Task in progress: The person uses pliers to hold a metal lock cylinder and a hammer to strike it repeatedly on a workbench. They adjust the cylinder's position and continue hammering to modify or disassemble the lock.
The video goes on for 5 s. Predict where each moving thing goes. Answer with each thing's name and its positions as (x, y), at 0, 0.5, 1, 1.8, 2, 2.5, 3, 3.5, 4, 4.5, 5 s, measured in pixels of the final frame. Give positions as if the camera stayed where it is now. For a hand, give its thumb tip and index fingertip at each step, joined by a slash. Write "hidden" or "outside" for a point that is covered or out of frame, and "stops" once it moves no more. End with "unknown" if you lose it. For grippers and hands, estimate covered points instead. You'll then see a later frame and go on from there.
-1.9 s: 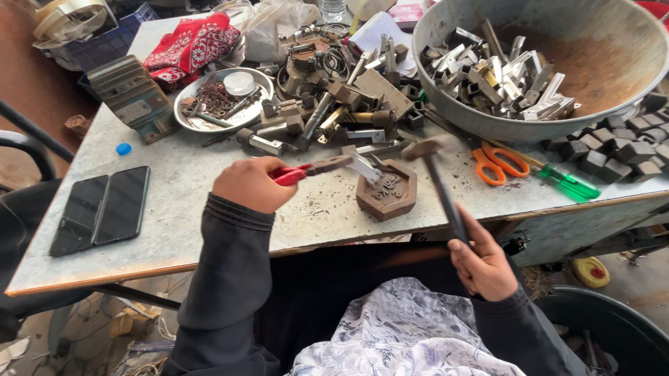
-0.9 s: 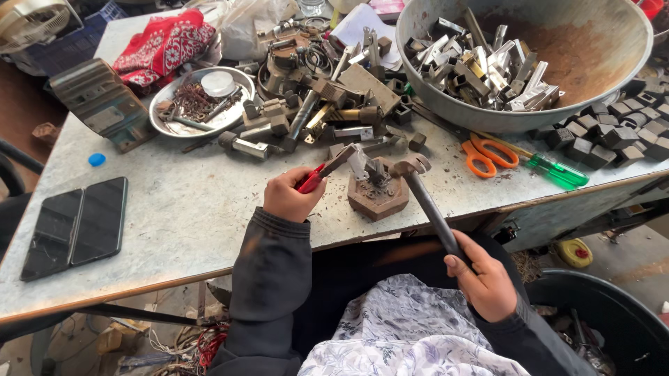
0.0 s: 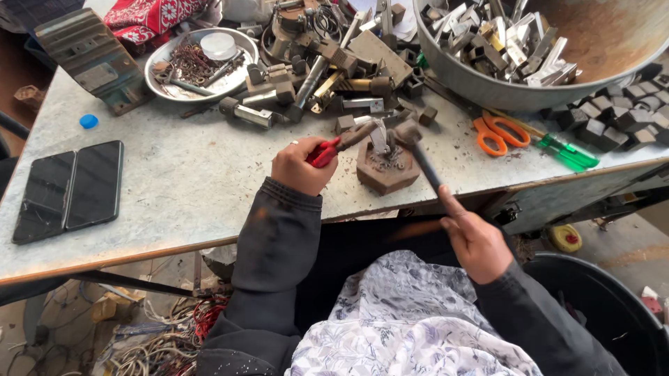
red-handled pliers: (334, 147) (337, 150) (335, 150) (334, 158) (340, 165) (340, 173) (320, 152) (315, 143) (310, 140) (303, 138) (294, 134)
hammer: (429, 172) (433, 170) (430, 171) (603, 134) (614, 131) (529, 143) (448, 168) (445, 172) (442, 170) (421, 186) (460, 139)
short silver lock tube: (378, 137) (381, 142) (380, 145) (377, 149) (381, 150) (380, 154) (360, 142) (354, 129) (346, 124) (337, 119) (324, 112)
dark square end cap: (392, 144) (393, 149) hidden hidden hidden hidden (376, 148) (373, 141) (367, 140) (371, 142) (374, 145)
left hand: (334, 158)/(328, 144) (333, 160)/(326, 148) (334, 159)/(326, 145) (330, 164)/(322, 148) (330, 168)/(324, 150) (331, 169)/(323, 152) (321, 158)/(313, 146) (320, 149)/(310, 143) (317, 148)/(308, 146) (314, 152)/(306, 146) (305, 143)/(301, 143)
right hand: (452, 224)/(451, 194) (461, 220)/(459, 185) (449, 219)/(447, 184) (566, 222)/(603, 176) (575, 194)/(546, 189) (511, 190)/(499, 155) (453, 216)/(453, 173) (463, 221)/(452, 173) (457, 223)/(451, 175) (433, 223)/(432, 181) (465, 155)/(468, 134)

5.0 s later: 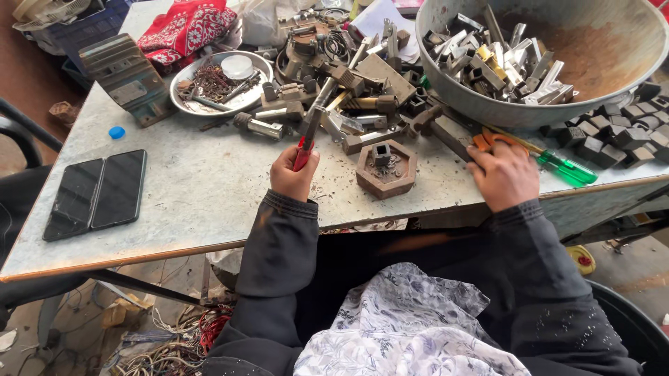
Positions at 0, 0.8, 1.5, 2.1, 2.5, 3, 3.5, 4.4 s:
red-handled pliers: (306, 144) (313, 155) (324, 158) (346, 178) (304, 159) (304, 145) (288, 91) (290, 102)
hammer: (460, 148) (479, 150) stops
short silver lock tube: (334, 124) (346, 139) (358, 147) (401, 191) hidden hidden hidden hidden
long hinged metal lock piece with square cap: (372, 138) (372, 138) (372, 138) (372, 138) (372, 138) (365, 146) (362, 103) (385, 91)
left hand: (316, 153)/(313, 153) (322, 159)/(312, 157) (331, 165)/(321, 154) (346, 177)/(348, 157) (324, 149)/(318, 137) (312, 142)/(304, 121) (282, 86)/(270, 44) (274, 103)/(257, 61)
right hand: (468, 167)/(471, 147) (377, 187)/(377, 158) (514, 160)/(530, 141) (419, 193)/(414, 175) (481, 89)/(501, 63) (350, 154)/(347, 135) (366, 102)/(367, 96) (407, 66)/(412, 58)

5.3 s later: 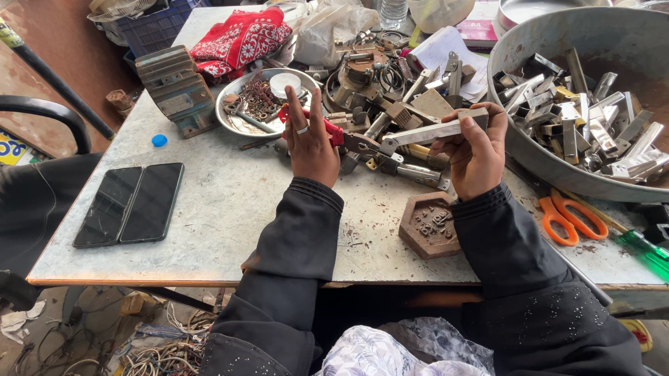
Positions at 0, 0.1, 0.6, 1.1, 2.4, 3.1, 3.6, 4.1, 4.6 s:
red-handled pliers: (341, 138) (341, 138) (342, 138) (341, 138) (349, 139) (368, 150) (374, 152) (384, 147) (384, 147)
long hinged metal lock piece with square cap: (434, 132) (434, 132) (433, 136) (434, 136) (434, 133) (456, 117) (460, 112) (472, 107) (475, 117)
left hand: (321, 132)/(315, 89) (321, 131)/(314, 88) (321, 131)/(315, 89) (329, 134)/(314, 90) (342, 134)/(327, 91) (367, 151)/(355, 135) (378, 159)/(367, 143) (388, 161)/(366, 135) (386, 156)/(369, 145)
right hand: (469, 119)/(476, 108) (470, 120)/(477, 108) (473, 123)/(478, 111) (472, 126)/(479, 111) (471, 119)/(475, 109) (424, 145)/(431, 111) (403, 162)/(410, 139) (416, 149)/(424, 129) (417, 144)/(423, 136)

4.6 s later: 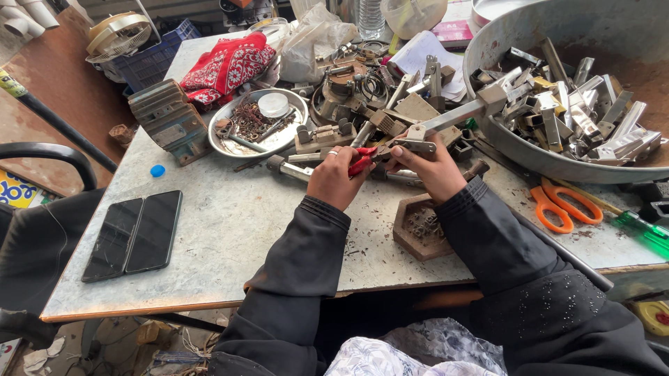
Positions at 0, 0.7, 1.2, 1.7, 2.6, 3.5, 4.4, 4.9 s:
red-handled pliers: (370, 156) (366, 145) (368, 145) (373, 143) (368, 150) (381, 137) (360, 150) (366, 145)
long hinged metal lock piece with square cap: (454, 117) (456, 121) (456, 116) (463, 123) (462, 148) (471, 147) (448, 159) (457, 158)
left hand: (372, 165)/(355, 155) (359, 162)/(345, 136) (359, 161)/(344, 132) (360, 156)/(351, 122) (354, 153)/(353, 120) (352, 148)/(298, 108) (314, 138)/(326, 135) (323, 137)/(330, 136)
right hand: (400, 150)/(406, 141) (399, 149)/(402, 134) (404, 144)/(404, 134) (405, 145)/(407, 131) (404, 169)/(392, 128) (405, 151)/(404, 136) (389, 159)/(390, 128) (393, 153)/(397, 127)

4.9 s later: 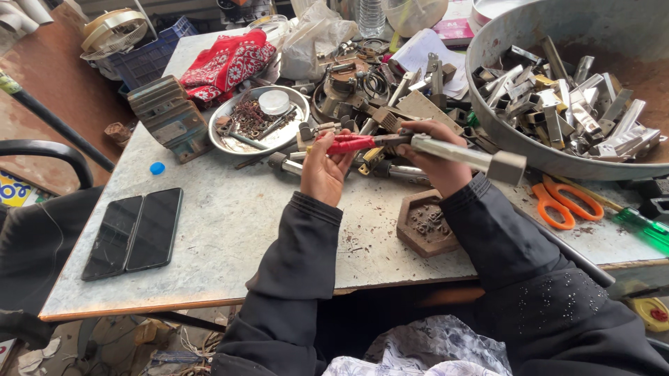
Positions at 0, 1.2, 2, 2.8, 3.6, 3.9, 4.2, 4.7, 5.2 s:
red-handled pliers: (370, 142) (345, 166) (350, 171) (388, 156) (376, 158) (373, 158) (371, 158) (361, 156) (358, 151)
hammer: (544, 230) (525, 218) (547, 249) (514, 272) (608, 262) (642, 259) outside outside outside
long hinged metal lock piece with square cap: (462, 156) (420, 196) (422, 203) (437, 201) (426, 201) (422, 202) (424, 203) (420, 202) (418, 198)
left hand: (328, 134)/(334, 133) (289, 145)/(309, 154) (303, 149)/(307, 149) (366, 116)/(346, 101) (348, 126)/(335, 119) (345, 124)/(333, 116) (347, 125)/(332, 117) (346, 124)/(335, 117) (353, 118)/(338, 108)
right hand: (397, 151)/(402, 124) (542, 233)/(549, 213) (543, 287)/(560, 240) (563, 338)/(548, 291) (638, 332)/(644, 283) (666, 338)/(643, 302) (611, 317)/(615, 280) (660, 304)/outside outside

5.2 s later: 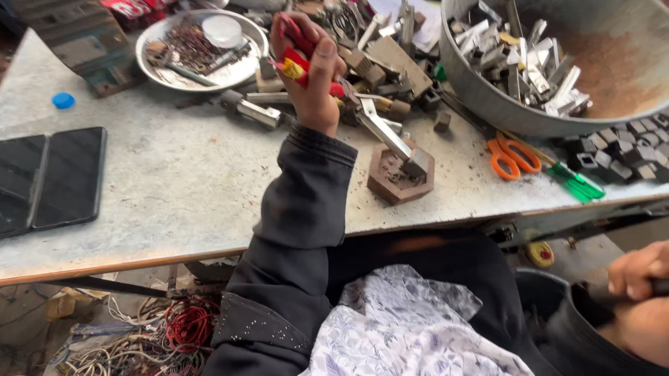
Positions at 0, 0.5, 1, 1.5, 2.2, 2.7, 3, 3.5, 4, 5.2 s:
red-handled pliers: (330, 85) (318, 87) (360, 112) (327, 97) (328, 102) (341, 103) (343, 102) (352, 101) (339, 107) (304, 106)
hammer: (606, 292) (642, 214) (528, 186) (495, 164) (480, 168) (480, 168) (480, 168) (480, 168) (480, 168) (463, 172)
long hinged metal lock piece with square cap: (390, 138) (383, 145) (394, 171) (405, 150) (402, 159) (407, 150) (419, 146) (429, 144) (407, 150) (375, 141)
left hand: (328, 45)/(311, 31) (335, 52)/(315, 38) (382, 101)/(366, 90) (346, 66)/(333, 74) (338, 68)/(327, 74) (300, 61)/(316, 49) (262, 59)/(300, 60) (277, 75)/(305, 63) (298, 71)/(295, 73) (250, 69)/(251, 72)
right hand: (631, 258)/(629, 248) (626, 252)/(604, 252) (517, 243)/(528, 195) (498, 211)/(509, 171) (438, 195)/(449, 153) (423, 172)/(428, 149) (440, 165)/(441, 148) (446, 166)/(446, 148) (427, 179)/(431, 150) (473, 186)/(478, 165)

